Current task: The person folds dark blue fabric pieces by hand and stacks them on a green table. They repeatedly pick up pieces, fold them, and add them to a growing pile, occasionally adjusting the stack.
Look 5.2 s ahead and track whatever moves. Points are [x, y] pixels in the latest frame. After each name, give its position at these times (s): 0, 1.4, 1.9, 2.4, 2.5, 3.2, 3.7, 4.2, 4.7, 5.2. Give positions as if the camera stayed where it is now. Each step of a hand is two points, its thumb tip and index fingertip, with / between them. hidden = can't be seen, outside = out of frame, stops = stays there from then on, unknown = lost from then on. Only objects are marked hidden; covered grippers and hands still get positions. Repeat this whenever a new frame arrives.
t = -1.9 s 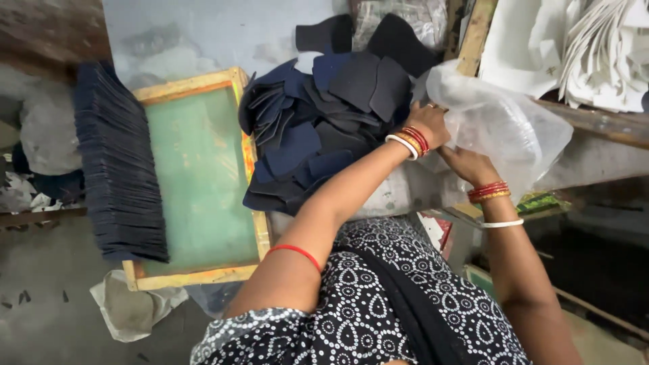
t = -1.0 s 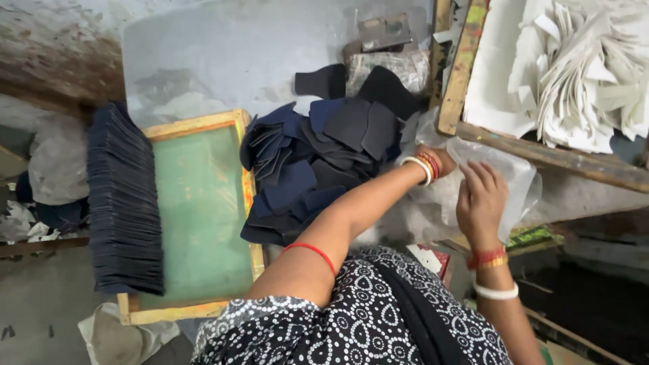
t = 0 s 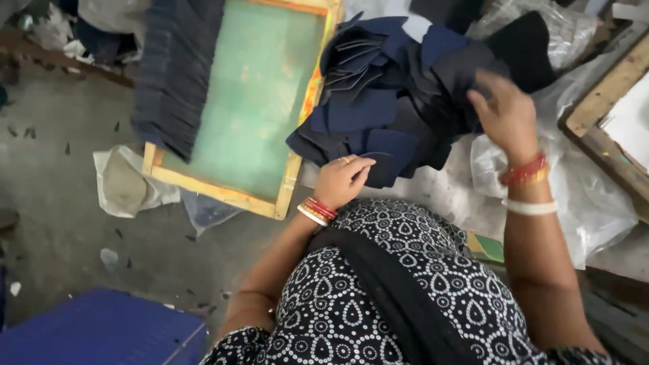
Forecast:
stack of navy fabric pieces: hidden [369, 139] [347, 111] [339, 108] [337, 111] [339, 110] [342, 120] [350, 100] [327, 103] [347, 116]
left hand: [365, 167]/[369, 162] [369, 167]/[370, 165] [360, 141]/[365, 126] [358, 136]/[362, 140] [358, 136]/[362, 137] [360, 138]/[365, 135] [347, 153]/[342, 137] [344, 126]/[377, 105] [348, 126]/[353, 112] [366, 133]/[369, 124]
right hand: [475, 97]/[479, 82] [454, 81]/[462, 63] [375, 140]/[370, 116] [516, 129]/[528, 106] [526, 132]/[534, 107] [508, 146]/[537, 125] [455, 79]/[452, 54] [429, 119]/[445, 83] [424, 114]/[434, 93] [422, 115]/[428, 101]

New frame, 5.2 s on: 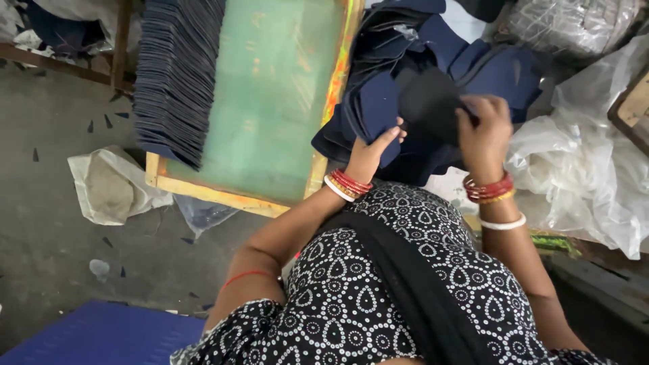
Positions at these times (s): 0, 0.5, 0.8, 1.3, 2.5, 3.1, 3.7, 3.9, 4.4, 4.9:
stack of navy fabric pieces: [373, 114] [361, 118] [349, 109] [364, 114] [369, 111] [360, 112] [375, 116] [366, 116] [370, 115] [374, 102]
left hand: [394, 131]/[396, 121] [378, 139]/[385, 122] [374, 134]/[375, 118] [380, 139]/[390, 124] [384, 129]/[392, 120] [376, 134]/[383, 123] [386, 141]/[393, 129] [381, 139]/[388, 128] [385, 138]/[394, 129] [385, 124]/[390, 105]
right hand: [456, 113]/[464, 98] [406, 140]/[412, 114] [424, 126]/[439, 102] [478, 81]/[503, 71] [437, 133]/[439, 117] [468, 123]/[471, 99] [440, 129]/[462, 107] [506, 98]/[518, 85] [489, 85]/[495, 57] [433, 128]/[443, 91]

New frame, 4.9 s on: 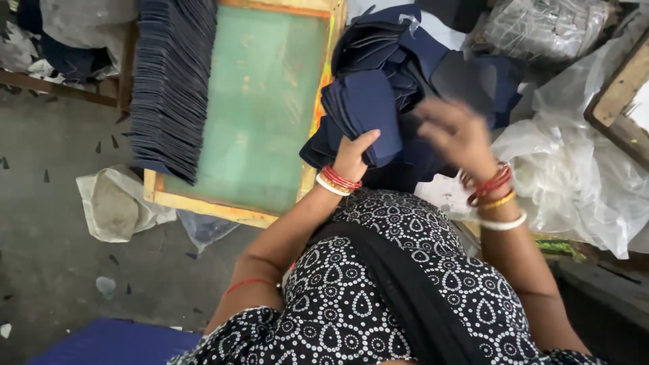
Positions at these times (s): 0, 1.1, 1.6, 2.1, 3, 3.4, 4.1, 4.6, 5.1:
stack of navy fabric pieces: [363, 114] [316, 130] [302, 137] [296, 134] [274, 150] [314, 107] [276, 148] [274, 124] [323, 134]
dark curved fabric piece: [453, 14] [453, 14] [453, 14] [453, 14] [435, 29] hidden hidden hidden hidden
left hand: [376, 133]/[379, 116] [323, 143]/[339, 126] [309, 151]/[329, 134] [315, 141]/[319, 124] [285, 160]/[294, 140] [317, 124]/[334, 104] [283, 162]/[299, 144] [278, 141]/[297, 126] [330, 164]/[332, 148]
right hand: [421, 135]/[427, 100] [453, 55]/[445, 42] [349, 158]/[330, 153] [353, 91]/[343, 78] [427, 26]/outside [359, 119]/[350, 114] [380, 51]/[369, 29] [467, 119]/[441, 114] [424, 120]/[448, 91]

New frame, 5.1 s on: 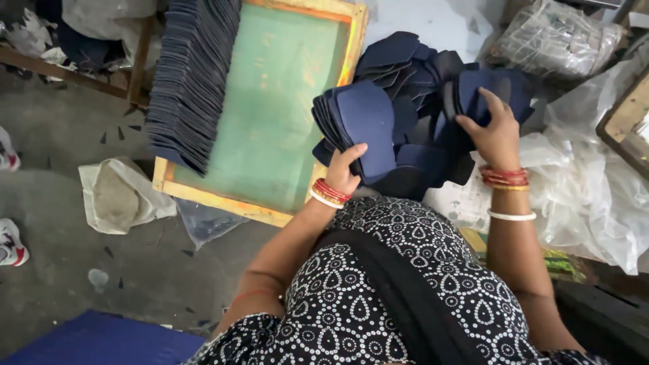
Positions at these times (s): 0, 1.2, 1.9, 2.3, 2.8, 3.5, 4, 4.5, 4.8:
stack of navy fabric pieces: [357, 126] [362, 134] [361, 134] [361, 133] [373, 136] [465, 180] [463, 181] [467, 184] [458, 182]
small bunch of black-backed fabric pieces: [479, 96] [471, 120] [459, 106] [453, 108] [393, 129] hidden hidden hidden hidden
left hand: [362, 156]/[365, 140] [363, 155]/[367, 138] [363, 155]/[366, 137] [366, 155]/[369, 136] [368, 164]/[368, 147] [437, 203]/[450, 138] [442, 191]/[466, 147] [454, 187]/[500, 168] [439, 180]/[484, 160]
right hand: [460, 117]/[487, 89] [470, 134]/[485, 132] [460, 121]/[484, 113] [453, 127]/[481, 110] [393, 143]/[405, 111] [461, 204]/[510, 163] [463, 209]/[496, 170] [450, 200]/[499, 166] [457, 202]/[490, 168]

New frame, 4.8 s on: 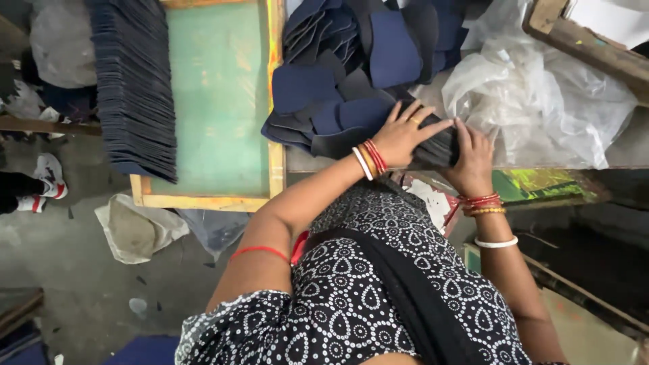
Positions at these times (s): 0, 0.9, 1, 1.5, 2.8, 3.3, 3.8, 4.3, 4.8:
stack of navy fabric pieces: [434, 144] [454, 157] [445, 151] [277, 135] [174, 172] [161, 184] [159, 197] [161, 209] [135, 208]
left hand: [415, 146]/[450, 116] [443, 171]/[458, 122] [436, 172]/[448, 116] [309, 154]/[278, 123] [218, 189]/[195, 173] [230, 183]/[176, 169] [232, 199]/[179, 158] [225, 209]/[181, 165] [177, 197]/[136, 165]
right hand: [440, 164]/[462, 122] [463, 158]/[470, 134] [462, 148]/[460, 129] [312, 156]/[303, 106] [224, 177]/[230, 143] [229, 191]/[224, 148] [271, 161]/[269, 164] [275, 175]/[268, 181] [425, 112]/[423, 103]

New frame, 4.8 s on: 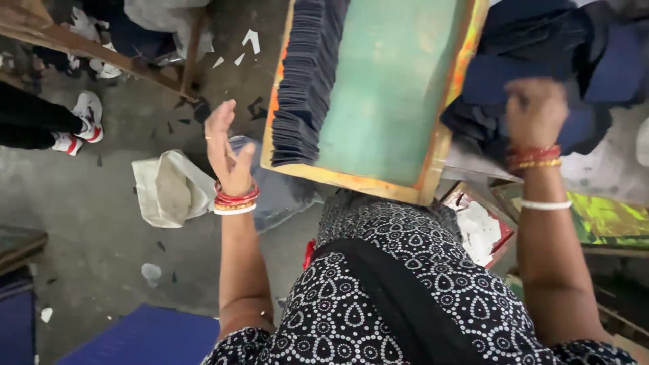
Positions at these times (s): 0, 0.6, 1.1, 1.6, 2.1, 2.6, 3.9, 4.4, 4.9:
small stack of navy fabric pieces: hidden [416, 108] [380, 133] [374, 125] [378, 102] [417, 148] [389, 125] [389, 127] [392, 129]
left hand: [268, 146]/[238, 106] [437, 116]/[433, 93] [394, 130]/[396, 121] [388, 127]/[393, 121] [392, 106]/[393, 103] [424, 166]/[426, 152] [407, 138]/[412, 130] [405, 140]/[410, 127] [406, 144]/[412, 131]
right hand: [509, 103]/[508, 94] [450, 127]/[448, 119] [457, 41]/[446, 5] [496, 114]/[475, 90] [463, 113]/[462, 72] [432, 133]/[423, 114] [457, 111]/[469, 74] [441, 111]/[437, 83] [468, 100]/[473, 79]

